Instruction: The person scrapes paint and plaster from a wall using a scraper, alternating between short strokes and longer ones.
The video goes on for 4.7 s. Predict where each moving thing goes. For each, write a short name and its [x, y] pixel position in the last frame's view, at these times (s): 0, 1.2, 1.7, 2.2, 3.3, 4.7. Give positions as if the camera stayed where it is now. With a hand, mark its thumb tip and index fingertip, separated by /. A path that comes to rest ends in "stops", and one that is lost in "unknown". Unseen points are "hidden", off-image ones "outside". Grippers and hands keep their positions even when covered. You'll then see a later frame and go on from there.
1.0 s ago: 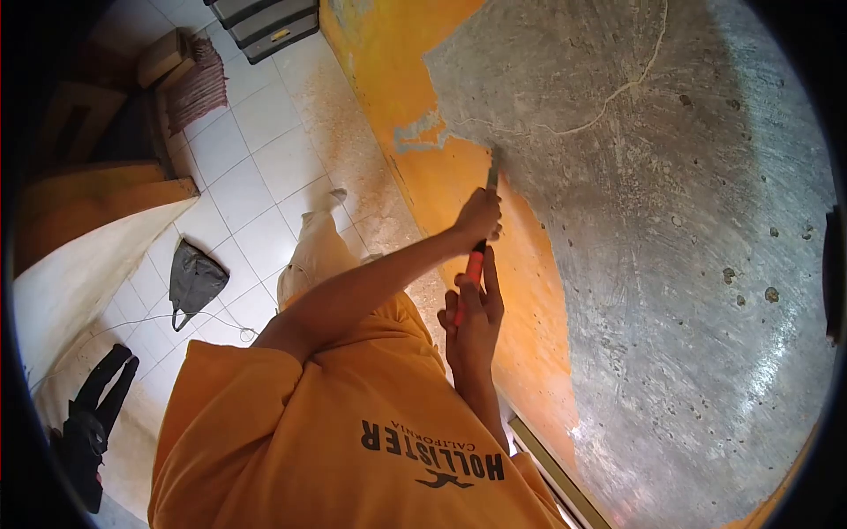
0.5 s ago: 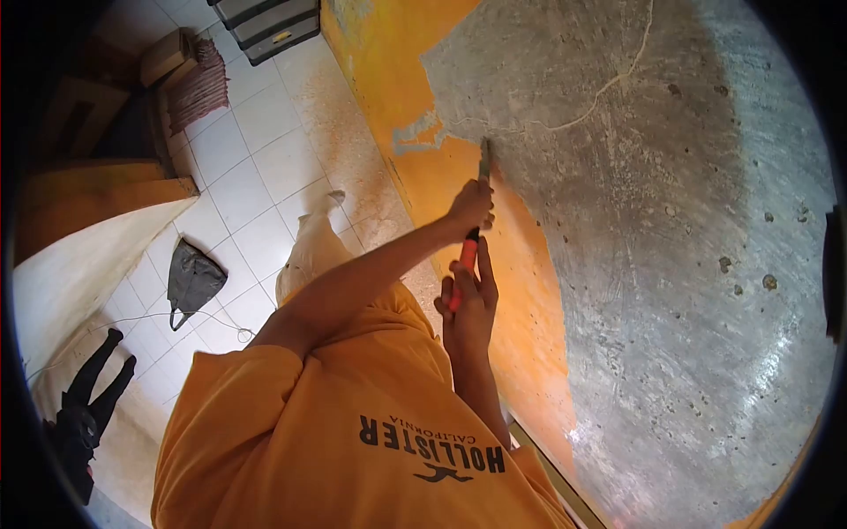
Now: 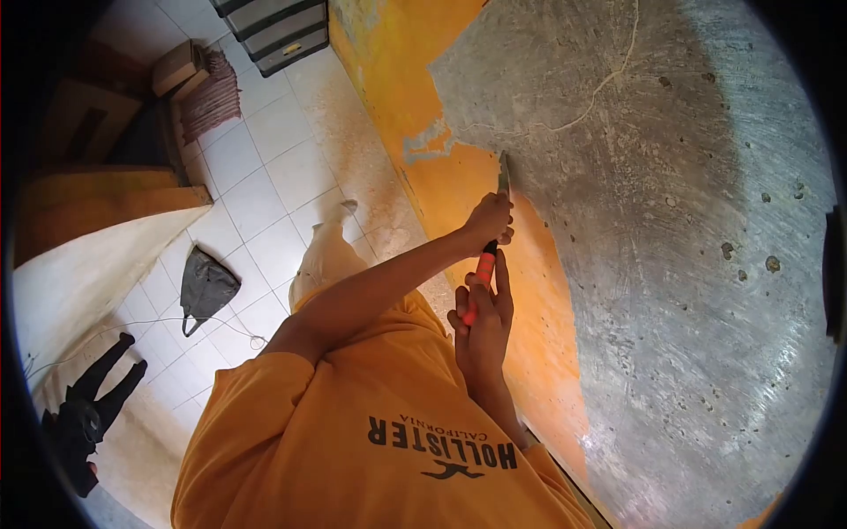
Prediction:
left hand: [504, 192]/[510, 202] [511, 198]/[515, 204] [508, 197]/[508, 199] [503, 199]/[502, 205] [495, 200]/[500, 208] [508, 209]/[514, 221]
right hand: [472, 277]/[492, 251] [496, 277]/[502, 252] [496, 262]/[499, 238] [477, 262]/[490, 236] [477, 276]/[499, 252] [484, 287]/[514, 254]

